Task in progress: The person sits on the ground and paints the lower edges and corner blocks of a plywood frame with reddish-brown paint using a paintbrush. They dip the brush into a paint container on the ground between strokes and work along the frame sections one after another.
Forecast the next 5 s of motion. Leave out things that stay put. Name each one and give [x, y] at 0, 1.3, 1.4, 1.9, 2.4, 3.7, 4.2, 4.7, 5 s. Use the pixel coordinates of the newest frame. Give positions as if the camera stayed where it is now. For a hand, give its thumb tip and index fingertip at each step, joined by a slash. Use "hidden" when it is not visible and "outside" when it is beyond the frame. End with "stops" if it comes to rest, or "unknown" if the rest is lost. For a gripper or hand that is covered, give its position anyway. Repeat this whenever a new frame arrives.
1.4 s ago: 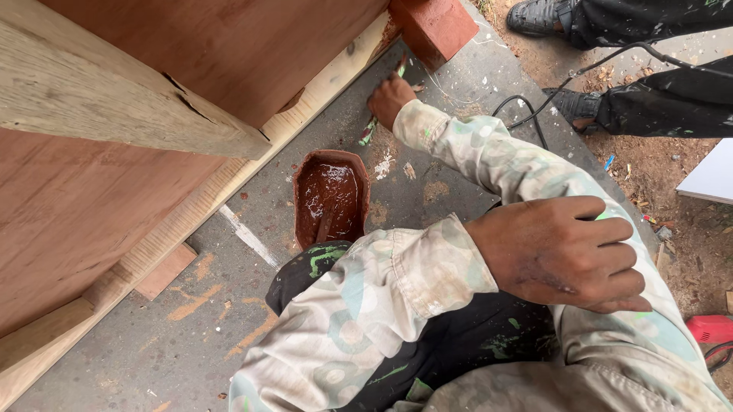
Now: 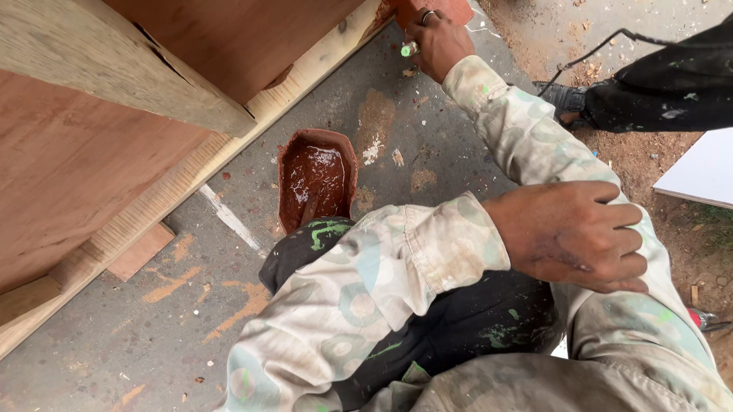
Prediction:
green paint-stained paintbrush: [412, 44] [423, 85] [427, 95] [391, 49] [384, 65] [451, 94] [502, 96] [503, 112] [551, 116]
left hand: [636, 291]/[598, 255] [634, 286]/[591, 253] [629, 286]/[586, 254] [608, 294]/[574, 260] [560, 289]/[538, 266] [468, 282]/[453, 249] unknown
right hand: [413, 60]/[408, 40] [416, 88]/[421, 84] [412, 96]/[416, 92] [405, 48]/[399, 37] [387, 52]/[388, 46] [437, 95]/[438, 93] [496, 75]/[496, 74] [500, 93]/[511, 90] [533, 115]/[542, 108]

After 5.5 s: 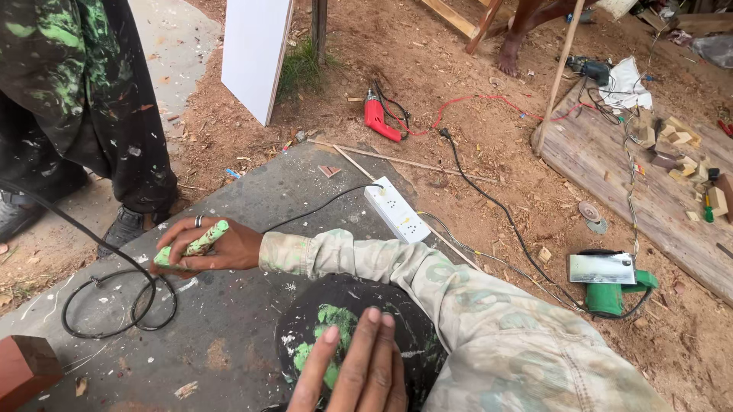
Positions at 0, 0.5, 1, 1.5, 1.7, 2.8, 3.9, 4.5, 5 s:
green paint-stained paintbrush: [187, 248] outside outside outside [165, 411] [98, 372] outside outside outside
right hand: [184, 268]/[176, 263] outside outside outside [152, 396]/[155, 403] [97, 379]/[82, 386] outside outside outside

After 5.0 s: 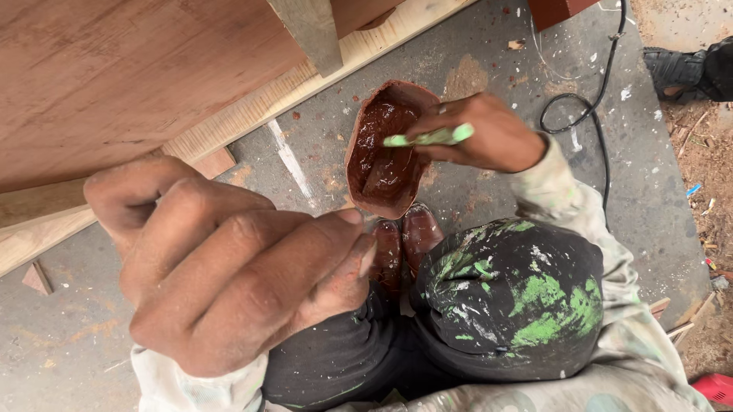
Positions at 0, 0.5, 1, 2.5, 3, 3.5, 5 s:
green paint-stained paintbrush: [415, 140] [507, 60] [397, 46] [384, 38] [439, 9] [442, 20] outside
left hand: [392, 227]/[349, 216] [384, 215]/[340, 206] [391, 243]/[343, 234] [423, 217]/[367, 210] [353, 269]/[311, 244] [280, 288]/[245, 286] [296, 253]/[255, 243]
right hand: [429, 144]/[415, 139] [524, 55]/[524, 48] [398, 58]/[390, 45] [404, 32]/[396, 20] [447, 20]/[438, 4] [462, 25]/[442, 10] [485, 12]/outside

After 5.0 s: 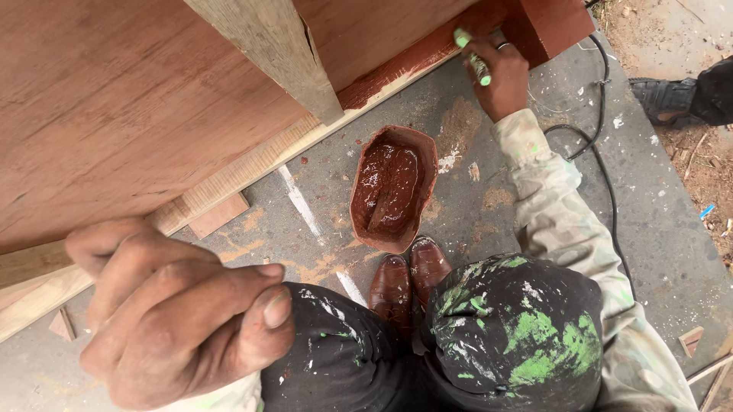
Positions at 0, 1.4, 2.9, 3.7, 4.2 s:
green paint-stained paintbrush: [470, 50] [386, 89] [320, 217] [317, 236] [315, 291]
thin pale wood splinter: hidden hidden [274, 34] [281, 43] [340, 82]
left hand: [293, 281]/[259, 274] [329, 249]/[297, 246] [337, 221]/[311, 207] [332, 259]/[301, 236] [347, 321]/[310, 306]
right hand: [470, 61]/[467, 51] [399, 98]/[391, 87] [282, 50]/[291, 24] [299, 46]/[294, 28] [565, 30]/[584, 17]

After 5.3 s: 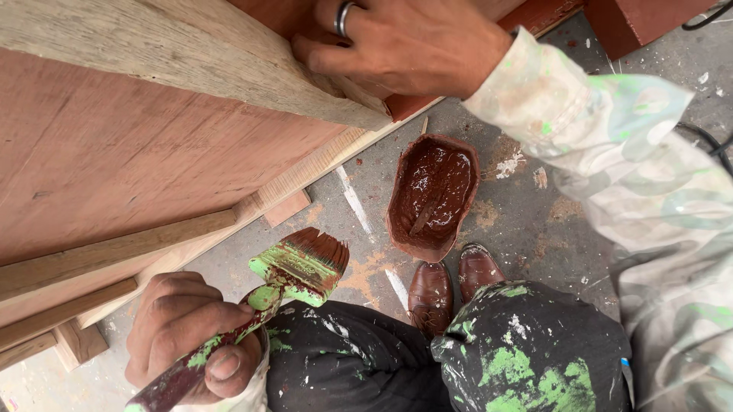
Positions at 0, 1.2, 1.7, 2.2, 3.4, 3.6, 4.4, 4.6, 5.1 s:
green paint-stained paintbrush: [270, 295] [254, 304] [262, 298] [264, 294] [571, 52] [543, 53] [437, 206] [434, 199] [572, 155]
short flat wood chip: [321, 78] [478, 82] [560, 129] stops
left hand: [227, 339]/[226, 305] [247, 323]/[212, 322] [215, 347]/[216, 310] [224, 335]/[222, 307] [381, 231]/[364, 188] [377, 229]/[365, 193] [370, 210]/[359, 190] [363, 215]/[349, 195] [345, 211]/[338, 193]
right hand: [371, 63]/[323, 50] [501, 82]/[485, 67] [329, 69]/[324, 55] [395, 32]/[389, 38] [553, 40]/[557, 43] [538, 45]/[548, 44] [449, 183]/[429, 191] [440, 183]/[426, 184] [576, 162]/[587, 151]

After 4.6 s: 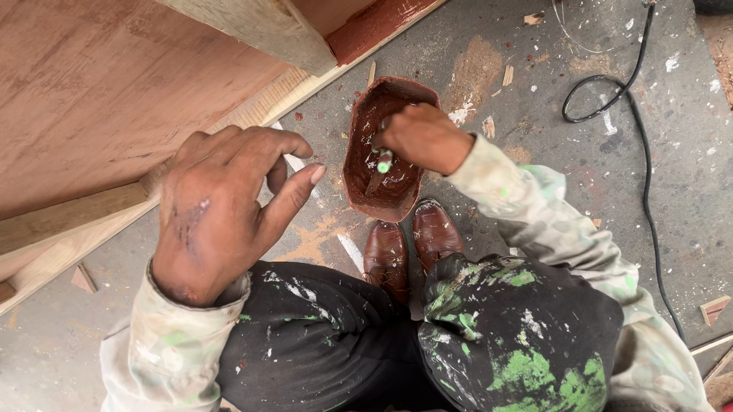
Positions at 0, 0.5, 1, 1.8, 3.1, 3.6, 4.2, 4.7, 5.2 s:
green paint-stained paintbrush: [384, 154] [520, 101] [483, 31] [544, 20] [538, 106] [393, 169] [576, 19] [537, 3] outside
left hand: [323, 174]/[302, 149] [296, 170]/[285, 148] [263, 157]/[253, 141] [276, 159]/[269, 146] [291, 170]/[278, 164] [305, 189]/[286, 183] [302, 172]/[290, 163] [301, 178]/[287, 172] [298, 180]/[286, 173]
right hand: [389, 136]/[374, 139] [523, 108]/[534, 97] [480, 27]/[480, 22] [537, 6]/[539, 3] [519, 116]/[533, 95] [403, 157]/[391, 159] [571, 20]/[580, 13] [549, 9]/[551, 2] outside

